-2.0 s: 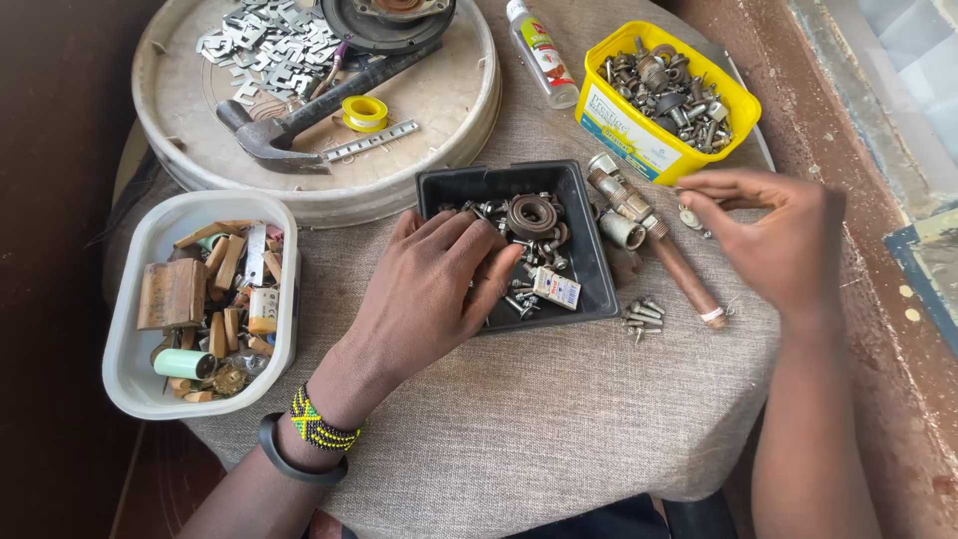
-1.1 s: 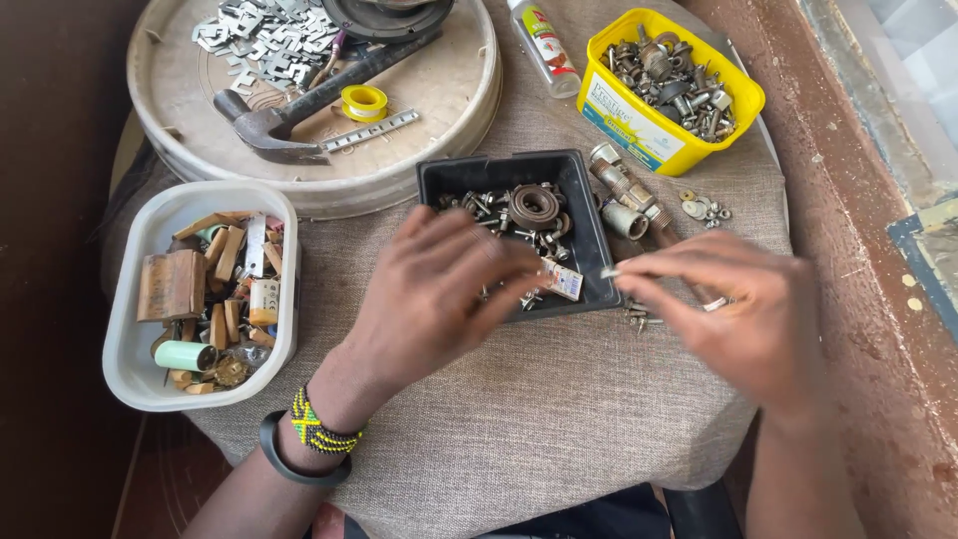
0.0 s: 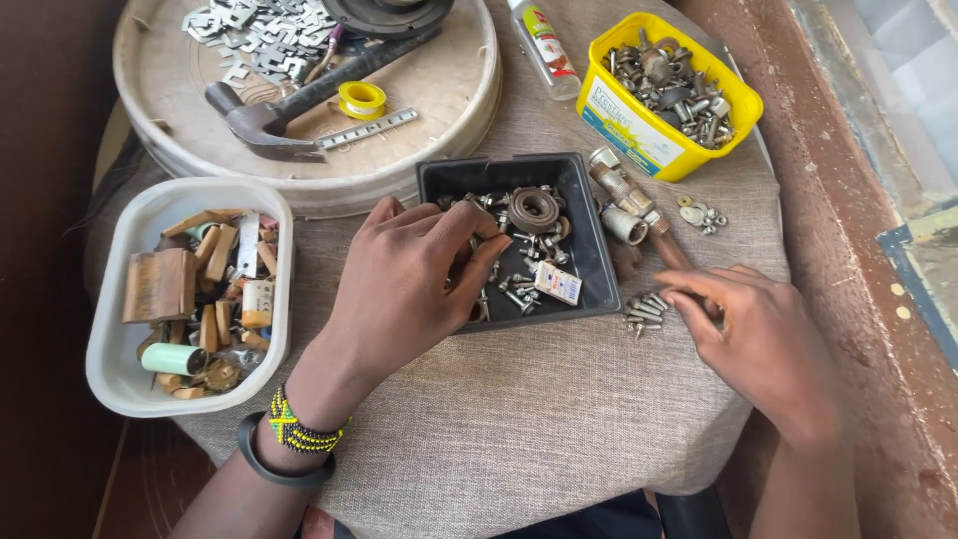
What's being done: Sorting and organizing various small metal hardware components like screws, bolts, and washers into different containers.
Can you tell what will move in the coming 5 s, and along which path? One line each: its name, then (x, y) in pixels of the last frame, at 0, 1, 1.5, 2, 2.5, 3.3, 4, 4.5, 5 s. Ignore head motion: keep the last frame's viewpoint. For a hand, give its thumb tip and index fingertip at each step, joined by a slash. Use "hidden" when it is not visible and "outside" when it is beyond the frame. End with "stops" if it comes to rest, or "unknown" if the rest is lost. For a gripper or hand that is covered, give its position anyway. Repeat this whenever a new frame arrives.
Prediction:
short steel bolt: hidden (499, 200) (537, 241) (538, 237) (532, 246) (543, 264) (533, 254) stops
flat steel washer: hidden hidden hidden (542, 239) (536, 246) (547, 264) (529, 253) stops
left hand: (501, 238)/(481, 243) (476, 223)/(478, 211) (525, 248)/(524, 240) (534, 245)/(531, 210) (528, 268)/(536, 223) (548, 275)/(516, 257) (523, 252)/(501, 265) (528, 264)/(508, 265) (523, 256)/(503, 267)
right hand: (671, 303)/(655, 280) (499, 207)/(494, 189) (537, 259)/(538, 217) (540, 261)/(539, 189) (549, 258)/(536, 233) (555, 277)/(538, 259) (533, 283)/(537, 235) (538, 276)/(534, 237) (543, 257)/(538, 229)

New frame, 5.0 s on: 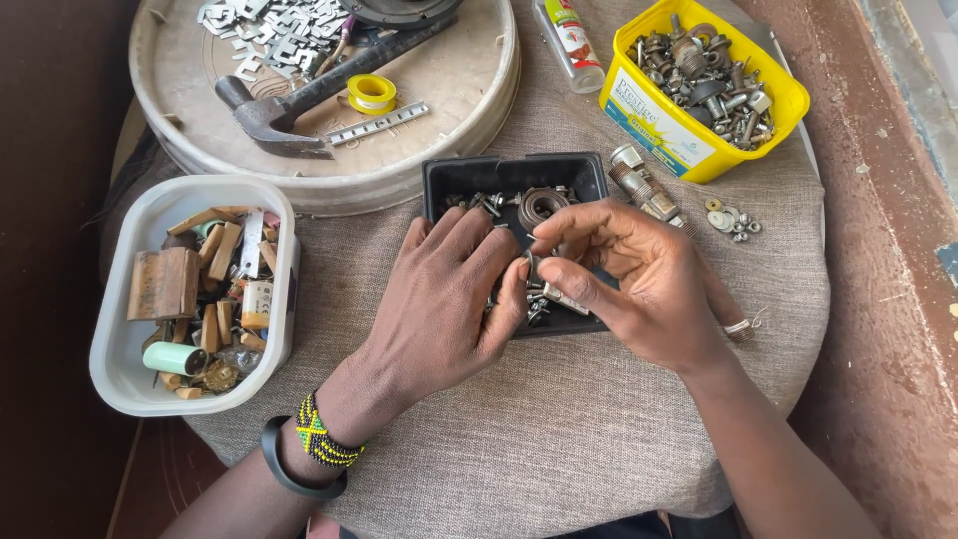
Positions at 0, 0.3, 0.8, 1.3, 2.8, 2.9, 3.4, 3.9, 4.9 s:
right hand: (546, 267)/(542, 236) (542, 277)/(550, 240) (539, 276)/(541, 258) (537, 276)/(544, 232) (546, 272)/(558, 243) (540, 279)/(558, 243) (543, 281)/(556, 238) (542, 269)/(557, 236) (544, 267)/(561, 230)

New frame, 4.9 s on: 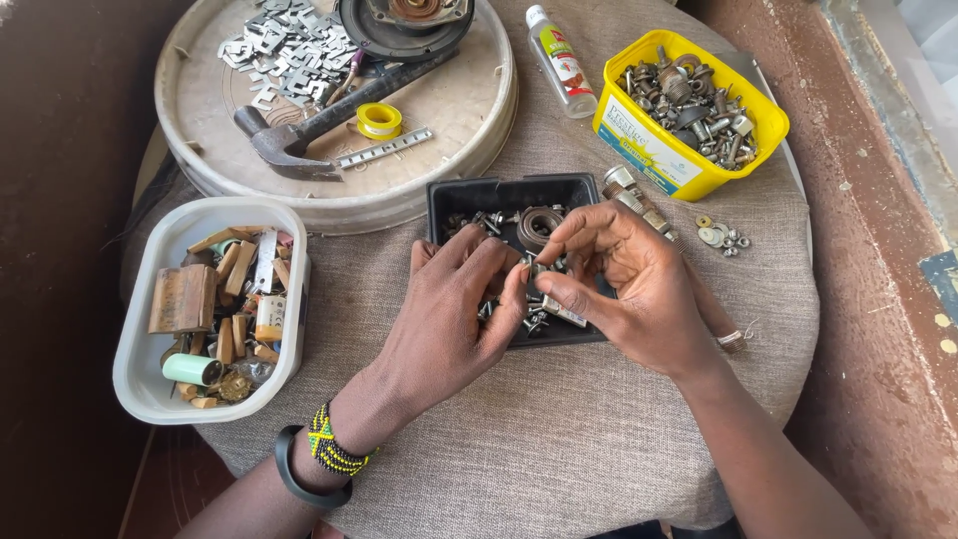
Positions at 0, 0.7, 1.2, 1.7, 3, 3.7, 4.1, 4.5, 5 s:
left hand: (523, 277)/(509, 292) (522, 274)/(508, 287) (520, 273)/(512, 283) (522, 273)/(513, 281) (516, 275)/(516, 269) (519, 276)/(520, 270) (516, 273)/(512, 275) stops
right hand: (541, 281)/(557, 245) (543, 276)/(559, 245) (539, 286)/(567, 235) (547, 277)/(563, 244) (537, 281)/(551, 238) (546, 273)/(545, 252) (544, 274)/(548, 251) (545, 270)/(545, 254) (557, 262)/(547, 244)

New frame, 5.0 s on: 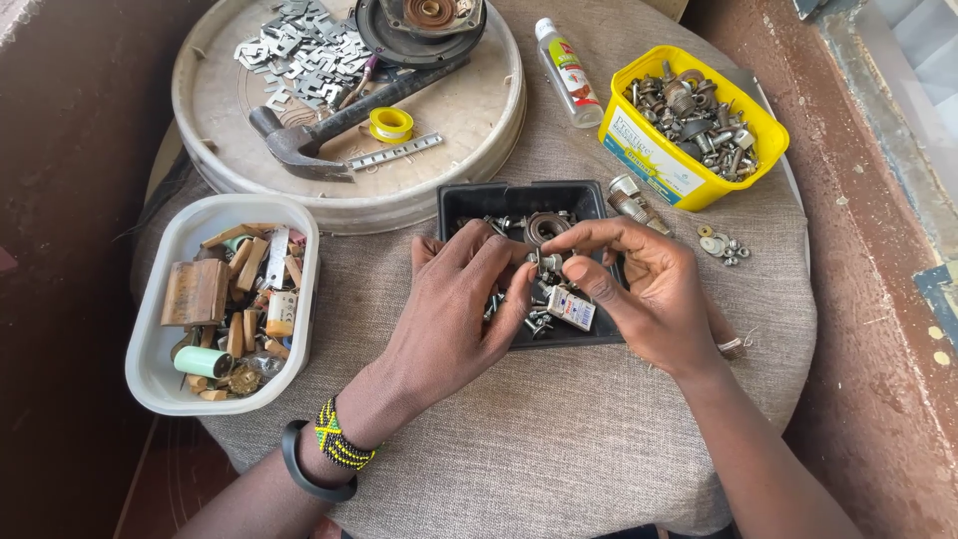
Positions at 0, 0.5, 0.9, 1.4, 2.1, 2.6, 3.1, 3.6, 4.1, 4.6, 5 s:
short steel bolt: (542, 260) (541, 262) (539, 261) (539, 259) (539, 261) (539, 259) (539, 260) (539, 258) (525, 249) (518, 243) (524, 249)
left hand: (530, 273)/(521, 277) (527, 275)/(520, 277) (526, 273)/(520, 276) (526, 271)/(526, 267) (525, 271)/(528, 266) (523, 269)/(524, 270) (525, 269)/(528, 264) (526, 271)/(529, 263) (519, 265)/(525, 257) (513, 258)/(514, 257) (519, 266)/(519, 263)
right hand: (567, 264)/(557, 247) (561, 271)/(555, 253) (554, 277)/(558, 253) (555, 276)/(549, 250) (560, 273)/(545, 245) (556, 279)/(551, 237) (551, 282)/(552, 248) (557, 276)/(549, 251) (566, 264)/(577, 246) (535, 330)/(520, 328) (532, 323)/(525, 311)

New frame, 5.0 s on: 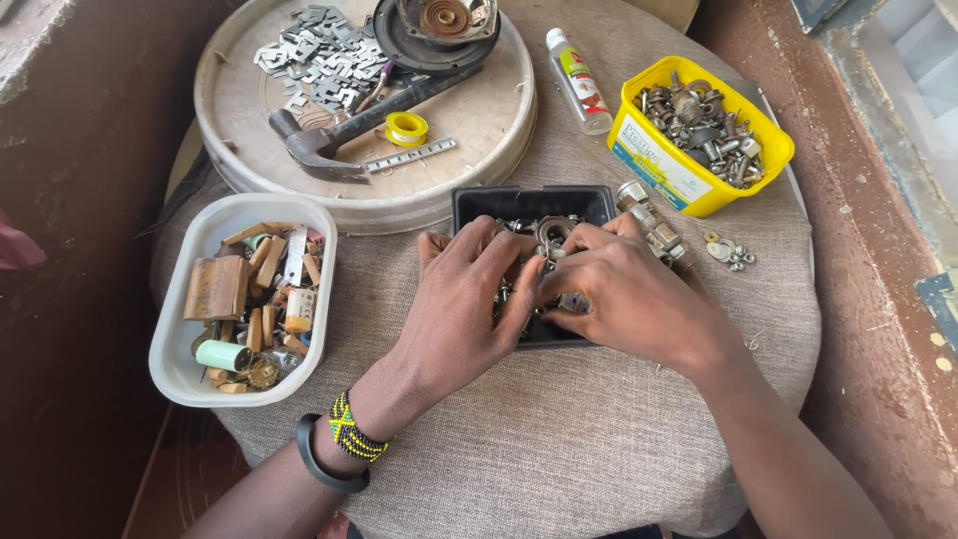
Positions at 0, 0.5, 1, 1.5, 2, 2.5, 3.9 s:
short steel bolt: (540, 250) hidden hidden hidden (537, 240) (533, 259) (563, 288)
left hand: (536, 266)/(535, 263) (537, 267)/(536, 261) (538, 266)/(529, 269) (543, 269)/(540, 263) (519, 252)/(525, 230) (527, 263)/(526, 255) (550, 291)/(555, 281)
right hand: (544, 323)/(537, 311) (541, 336)/(542, 312) (731, 227)/(738, 196) (748, 254)/(748, 238) (537, 258)/(531, 219) (544, 269)/(533, 246) (554, 298)/(554, 280)

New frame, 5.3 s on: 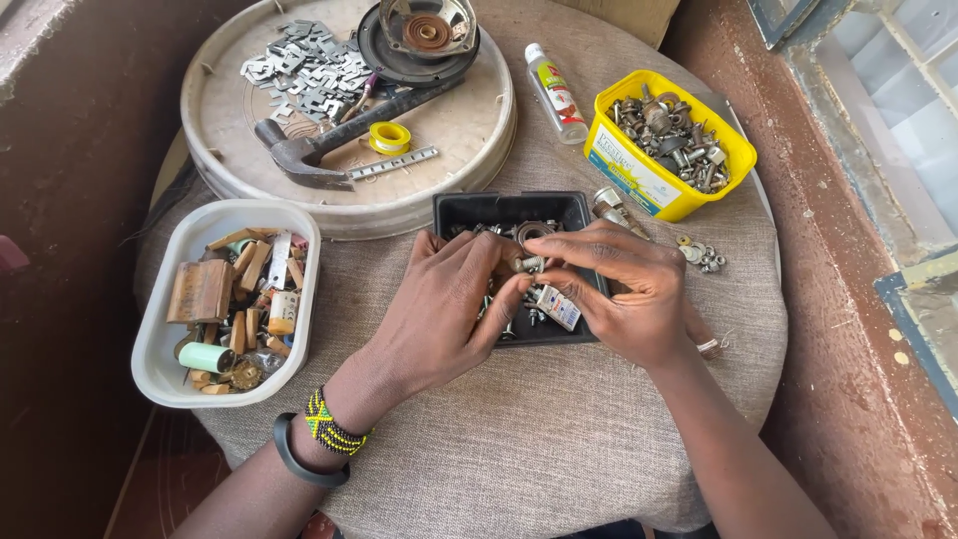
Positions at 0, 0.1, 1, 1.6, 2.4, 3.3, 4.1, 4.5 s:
short steel bolt: (530, 265) (528, 269) (561, 305) (581, 327) (640, 320) hidden hidden hidden
flat steel washer: (539, 265) (535, 269) (707, 248) hidden hidden hidden hidden hidden
stubby grey bolt: hidden hidden hidden hidden hidden hidden (539, 212) (524, 229)
left hand: (523, 279)/(518, 274) (516, 272)/(513, 285) (524, 287)/(507, 295) (566, 349)/(576, 308) (516, 279)/(520, 274) (514, 281)/(511, 277) (512, 266)/(516, 230) (510, 251)/(511, 216)
right hand: (536, 268)/(529, 251) (535, 266)/(522, 257) (706, 243)/(707, 220) (592, 337)/(595, 320) (657, 332)/(649, 319) (561, 275)/(556, 248) (543, 230)/(537, 215) (518, 249)/(518, 234)

